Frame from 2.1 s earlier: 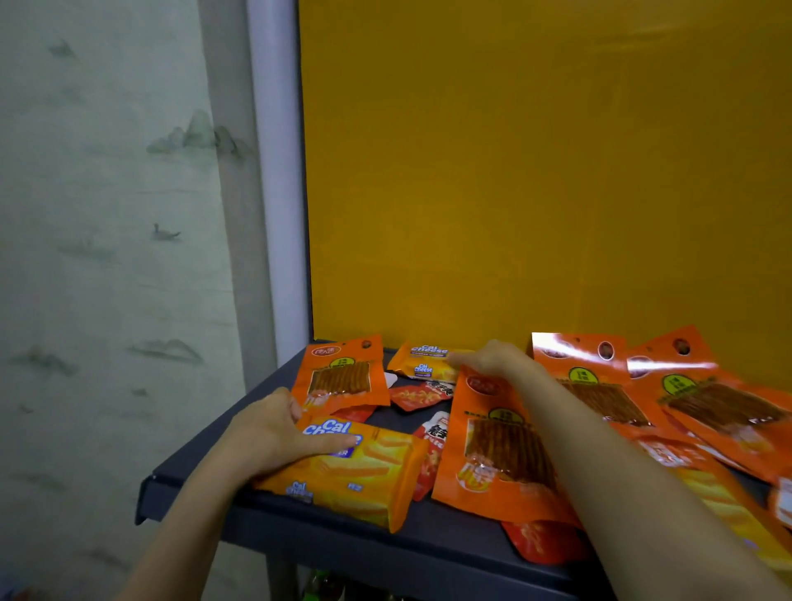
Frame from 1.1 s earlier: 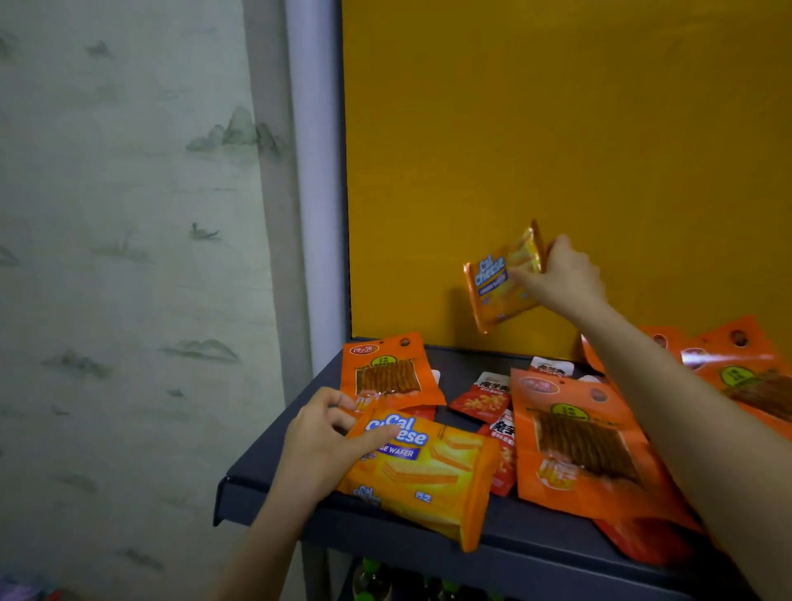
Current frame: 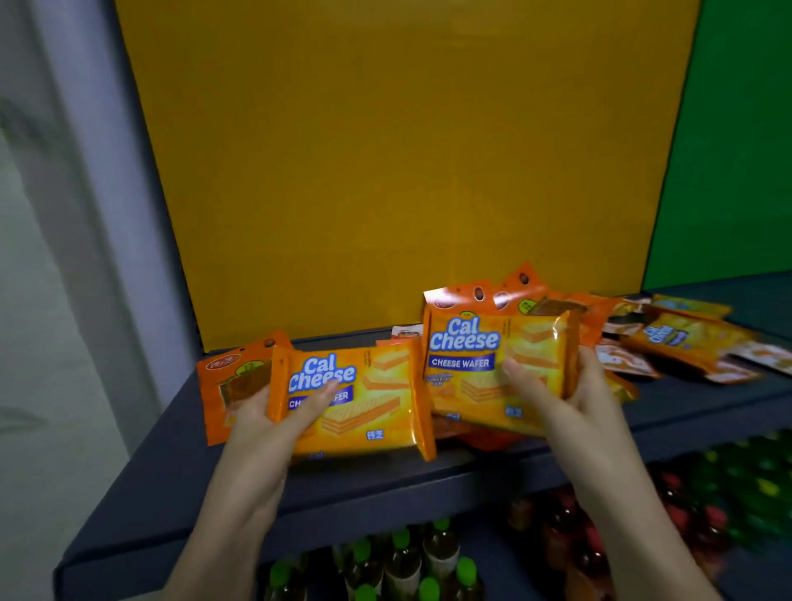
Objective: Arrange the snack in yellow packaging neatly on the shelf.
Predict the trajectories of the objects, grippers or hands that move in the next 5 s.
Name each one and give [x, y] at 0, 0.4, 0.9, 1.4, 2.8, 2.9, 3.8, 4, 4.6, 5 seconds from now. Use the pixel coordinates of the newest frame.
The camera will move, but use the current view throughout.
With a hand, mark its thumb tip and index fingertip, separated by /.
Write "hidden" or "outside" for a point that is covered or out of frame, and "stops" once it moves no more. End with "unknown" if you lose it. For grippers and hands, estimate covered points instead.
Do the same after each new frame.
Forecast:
yellow Cal Cheese wafer pack: [353, 399] [605, 345] outside outside [717, 288] stops
yellow Cal Cheese wafer pack: [497, 367] outside outside outside [780, 310] [776, 310] [781, 303] stops
yellow Cal Cheese wafer pack: [687, 338] [687, 338] [687, 338] [687, 338] [687, 338] [687, 338] [687, 338] [689, 339] [682, 339] [698, 312]
yellow Cal Cheese wafer pack: [691, 306] [691, 306] [691, 306] [691, 306] [691, 306] [691, 306] [691, 306] [688, 310] [673, 311] [688, 293]
left hand: [336, 386]/[333, 372] [599, 300]/[576, 313] outside outside [698, 281]/[671, 289] [695, 282]/[671, 289] [692, 288]/[674, 298] [693, 324]/[648, 338] [701, 335]/[623, 326] [690, 305]/[673, 299]
right hand: [499, 361]/[520, 343] outside outside outside outside/[773, 300] outside/[774, 300] [735, 283]/[711, 284] [705, 294]/[687, 289] [690, 305]/[671, 285] [699, 275]/[689, 276]

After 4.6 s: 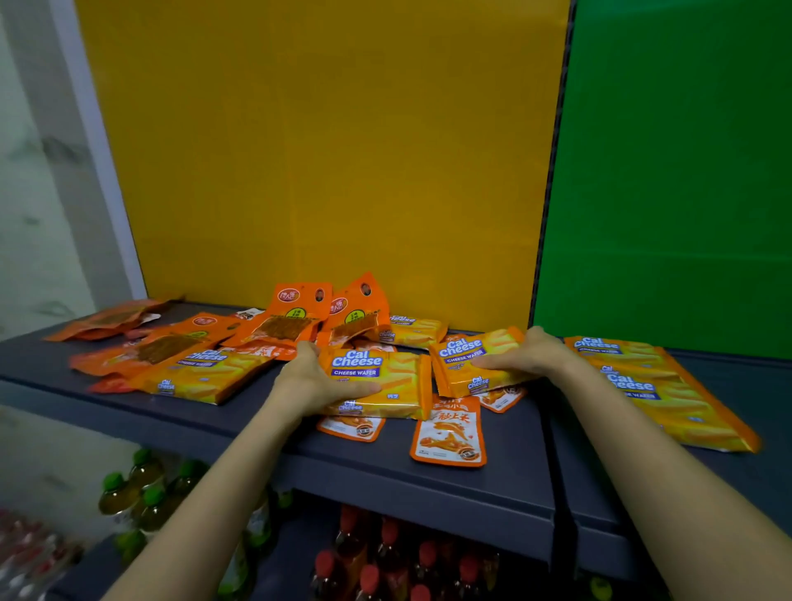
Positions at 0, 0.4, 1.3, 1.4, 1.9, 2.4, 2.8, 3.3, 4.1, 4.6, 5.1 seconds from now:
yellow Cal Cheese wafer pack: [375, 382] [357, 350] [713, 473] [716, 467] [703, 487] [693, 484] stops
yellow Cal Cheese wafer pack: [480, 362] [490, 343] outside outside outside outside outside stops
left hand: [376, 382]/[320, 348] [352, 340]/[338, 329] [709, 448]/[662, 430] [719, 447]/[660, 431] [690, 450]/[603, 420] outside/[750, 348] outside/[763, 369] [779, 409]/[718, 409] outside [87, 463]/[81, 453] [204, 362]/[164, 359]
right hand: [471, 356]/[526, 333] [496, 322]/[521, 324] outside outside outside outside outside outside [507, 491]/[483, 465] [388, 408]/[386, 399] [410, 323]/[417, 319]

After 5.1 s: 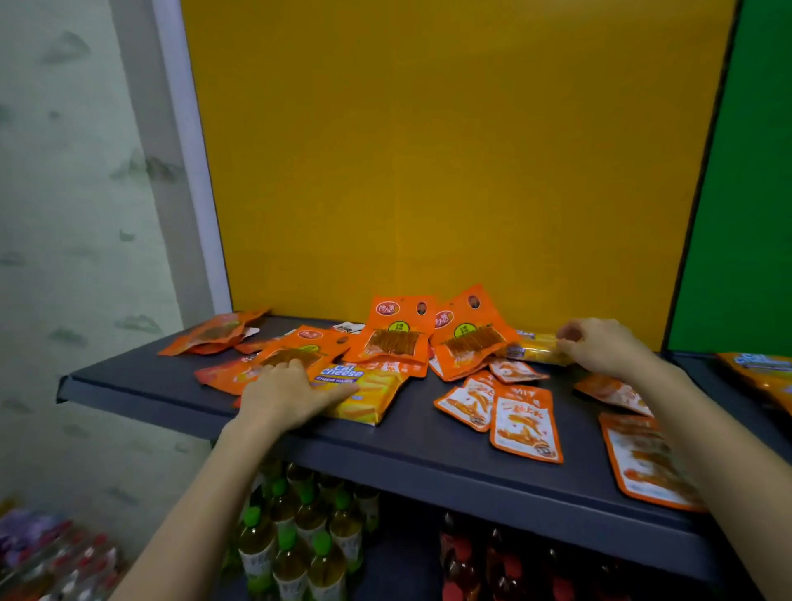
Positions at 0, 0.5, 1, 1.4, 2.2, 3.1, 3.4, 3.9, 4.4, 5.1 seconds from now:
yellow Cal Cheese wafer pack: [353, 390] [356, 396] [356, 374] [370, 335] outside outside outside outside outside hidden
yellow Cal Cheese wafer pack: [540, 348] [538, 348] [536, 340] [606, 309] outside hidden hidden outside outside outside
left hand: [355, 382]/[301, 377] [361, 386]/[325, 354] [358, 370]/[349, 362] [364, 322]/[366, 321] [767, 416]/[767, 403] outside outside outside outside outside
right hand: [556, 339]/[556, 336] [531, 336]/[567, 356] [521, 341]/[557, 337] [600, 298]/[645, 309] unknown

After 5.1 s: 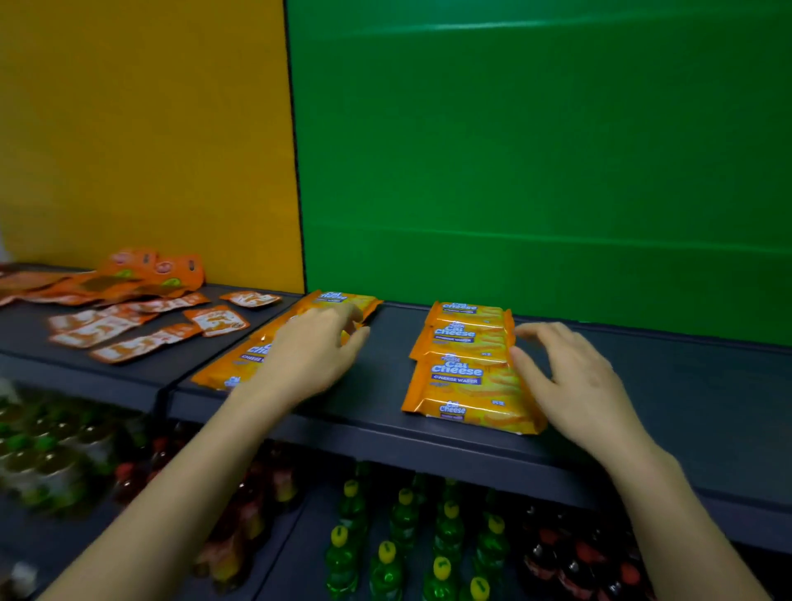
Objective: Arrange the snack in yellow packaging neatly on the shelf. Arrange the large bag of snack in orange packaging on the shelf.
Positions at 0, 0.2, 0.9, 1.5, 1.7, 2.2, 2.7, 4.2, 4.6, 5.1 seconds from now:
large orange snack bag: [118, 275] [118, 275] [118, 275] [118, 275] [118, 275] [70, 266] [88, 269] [210, 292] [424, 371] [689, 370]
large orange snack bag: [171, 278] [171, 278] [171, 278] [171, 278] [171, 278] [162, 280] [167, 282] [278, 398] outside outside
left hand: [369, 317]/[361, 310] [231, 359]/[226, 349] outside outside outside [83, 266]/[63, 277] [99, 280]/[94, 275] [192, 299]/[201, 285] [406, 379]/[413, 364] [673, 377]/[686, 367]
right hand: [511, 344]/[510, 325] [423, 343]/[416, 324] [119, 371]/[120, 356] [119, 293]/[131, 286] [146, 270]/[164, 267] [137, 273]/[190, 283] [126, 288]/[193, 287] [291, 422]/[305, 417] outside outside

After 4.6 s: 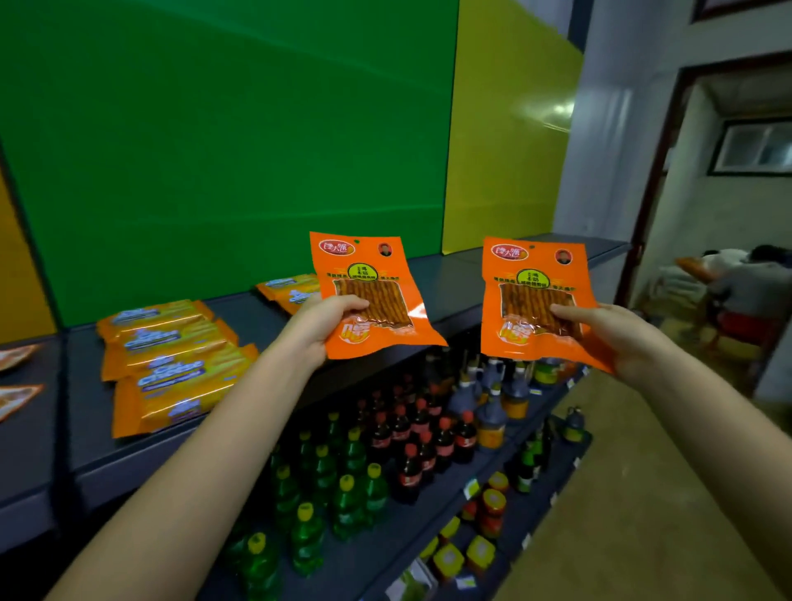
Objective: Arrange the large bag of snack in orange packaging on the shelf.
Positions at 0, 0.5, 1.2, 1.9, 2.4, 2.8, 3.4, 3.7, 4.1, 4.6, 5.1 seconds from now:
large orange snack bag: [369, 297] [437, 261] [397, 272] [385, 274] [387, 268] stops
large orange snack bag: [538, 304] [545, 260] [467, 264] [455, 273] [436, 288] stops
left hand: [369, 304]/[367, 293] [439, 264]/[439, 259] [407, 275]/[396, 276] [396, 268]/[375, 282] [393, 248]/[380, 252] [386, 278]/[359, 277] outside unknown
right hand: [543, 309]/[540, 307] [548, 266]/[549, 267] [469, 268]/[462, 264] [458, 274]/[456, 260] [444, 285]/[443, 273] [432, 256]/[418, 246] [283, 351]/[262, 346] [16, 521]/outside outside unknown

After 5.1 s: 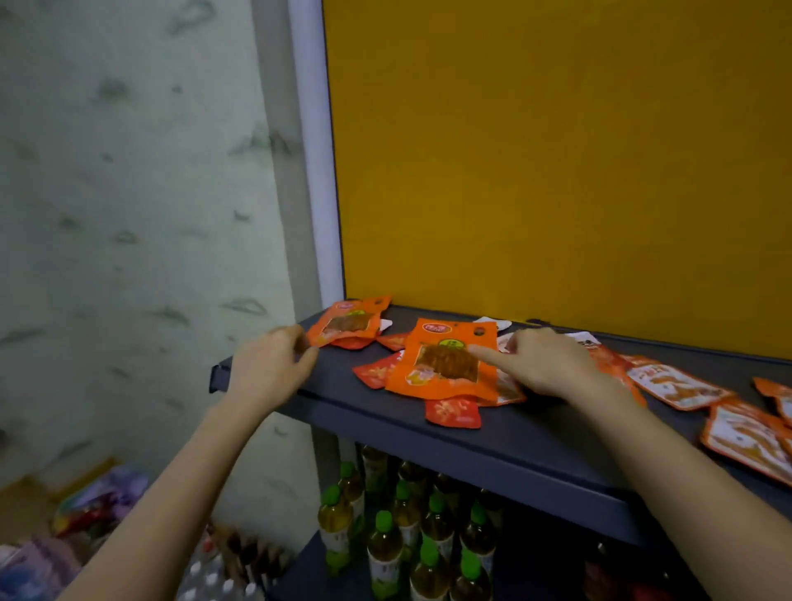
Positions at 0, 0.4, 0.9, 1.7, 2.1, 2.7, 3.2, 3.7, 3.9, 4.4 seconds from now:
large orange snack bag: [349, 321] [348, 319] [344, 316] [456, 239] outside hidden hidden hidden hidden hidden
large orange snack bag: [445, 359] [448, 358] [449, 353] [708, 304] hidden hidden hidden hidden hidden hidden
left hand: [314, 342]/[300, 346] [342, 320]/[305, 336] [350, 330]/[330, 319] [437, 249]/[431, 240] outside unknown
right hand: [469, 344]/[518, 372] [430, 360]/[489, 366] [433, 362]/[482, 359] [702, 322]/[739, 299] unknown

